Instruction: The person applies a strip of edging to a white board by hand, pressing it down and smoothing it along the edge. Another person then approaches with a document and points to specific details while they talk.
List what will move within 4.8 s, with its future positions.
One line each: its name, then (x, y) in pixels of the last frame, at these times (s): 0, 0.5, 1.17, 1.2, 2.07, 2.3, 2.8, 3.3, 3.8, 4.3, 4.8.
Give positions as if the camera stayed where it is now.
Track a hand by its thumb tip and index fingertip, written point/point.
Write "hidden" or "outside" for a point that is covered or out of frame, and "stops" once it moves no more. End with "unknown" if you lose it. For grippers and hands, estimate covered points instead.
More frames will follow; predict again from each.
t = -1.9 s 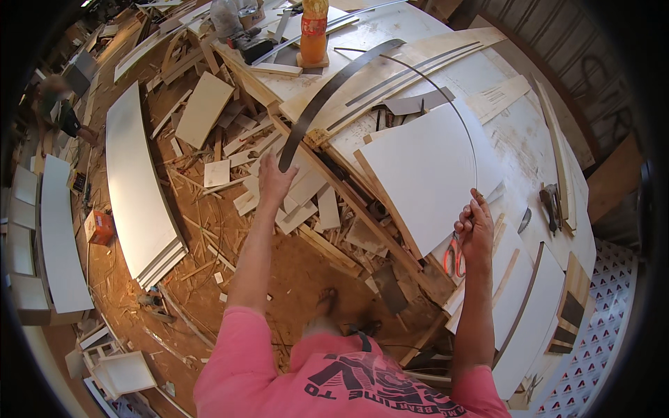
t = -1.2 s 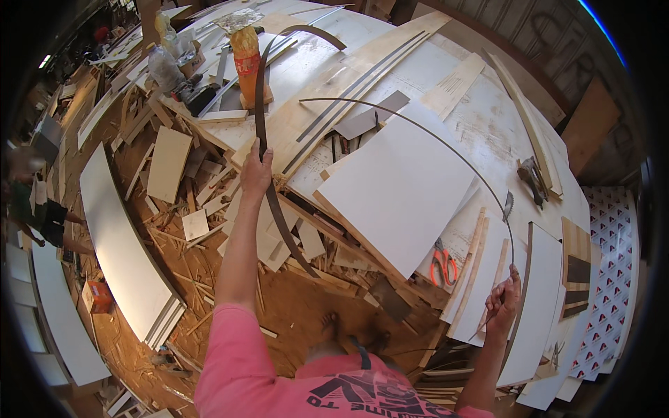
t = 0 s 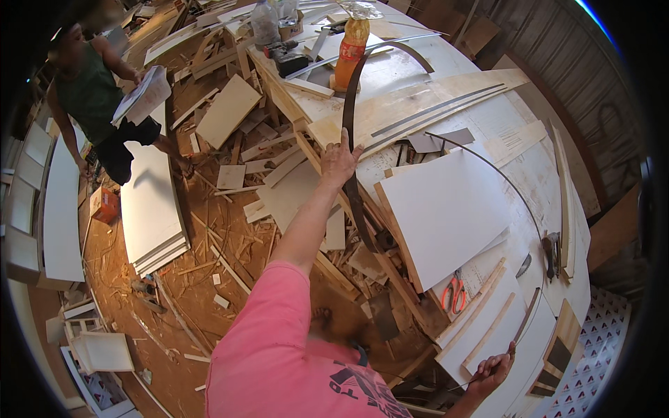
wide dark brown edging strip: (349, 110) (341, 112) (397, 134) stops
narrow dark brown edging strip: (531, 217) (528, 216) (525, 230) (526, 232) (559, 269) (497, 265) (490, 281) (502, 294) (473, 335) (460, 346) (456, 363)
left hand: (362, 148)/(341, 130) (348, 166)/(326, 145) (382, 159)/(379, 136) (385, 158)/(383, 135) (489, 274)/(496, 272) (497, 270)/(503, 278) (502, 294)/(508, 296) (495, 313)/(485, 321) (443, 357)/(442, 356) (429, 366)/(429, 363) (424, 375)/(421, 373)
right hand: (509, 356)/(515, 343) (515, 358)/(520, 343) (522, 369)/(527, 354) (524, 370)/(528, 356) (484, 378)/(492, 359) (434, 366)/(433, 354) (389, 389)/(397, 385) (398, 390)/(395, 392) (433, 363)/(444, 350) (417, 370)/(431, 356) (413, 375)/(432, 360)

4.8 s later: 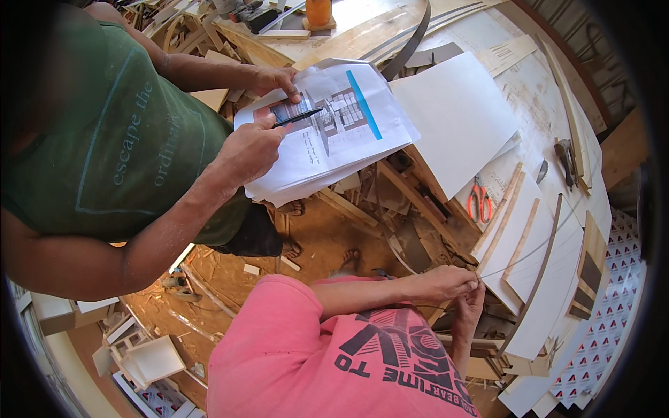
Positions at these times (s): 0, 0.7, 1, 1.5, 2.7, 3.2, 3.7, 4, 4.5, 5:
narrow dark brown edging strip: (500, 271) (471, 248) (442, 233) (435, 222) (403, 216) (397, 213) (394, 217) stops
left hand: (474, 286)/(469, 286) (458, 269)/(462, 254) (428, 257)/(430, 245) (423, 249)/(419, 241) (376, 241)/(379, 232) (373, 235)/(378, 226) (371, 238)/(375, 229) stops
right hand: (462, 290)/(475, 273) (456, 274)/(462, 262) (470, 258)/(473, 246) (490, 224)/(489, 215) (476, 221)/(485, 207) stops

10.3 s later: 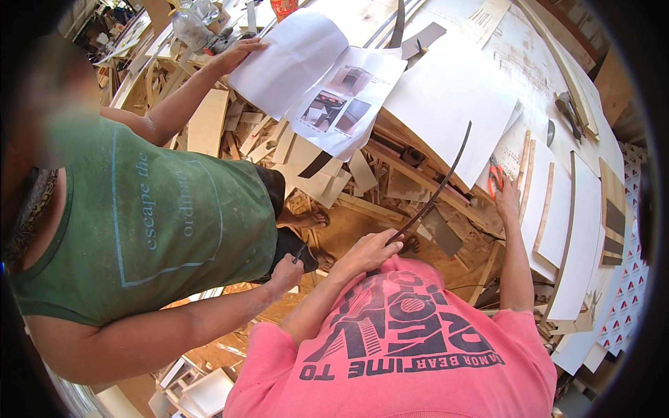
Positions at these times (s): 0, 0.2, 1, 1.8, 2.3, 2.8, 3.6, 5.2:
narrow dark brown edging strip: (416, 218) (415, 218) (410, 216) (411, 216) (412, 214) (411, 212) (409, 212) (401, 215)

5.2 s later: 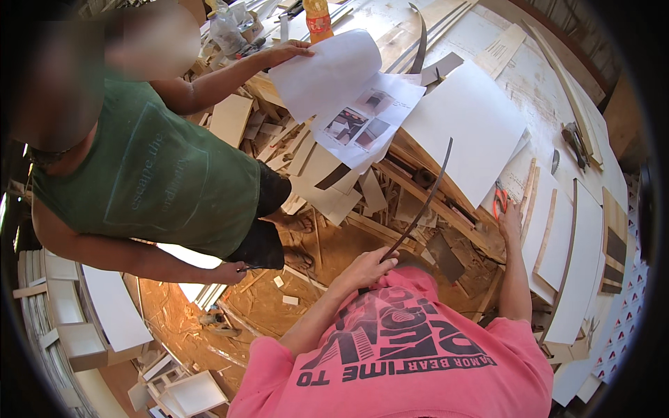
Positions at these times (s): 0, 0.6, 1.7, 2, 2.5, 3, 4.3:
narrow dark brown edging strip: (410, 229) (413, 229) (341, 228) (345, 220) (344, 220) (347, 220) (368, 224)
left hand: (397, 260)/(396, 253) (396, 261)/(397, 253) (347, 254)/(349, 250) (351, 245)/(354, 242) (351, 242)/(353, 240) (353, 245)/(357, 240) (367, 251)/(366, 253)

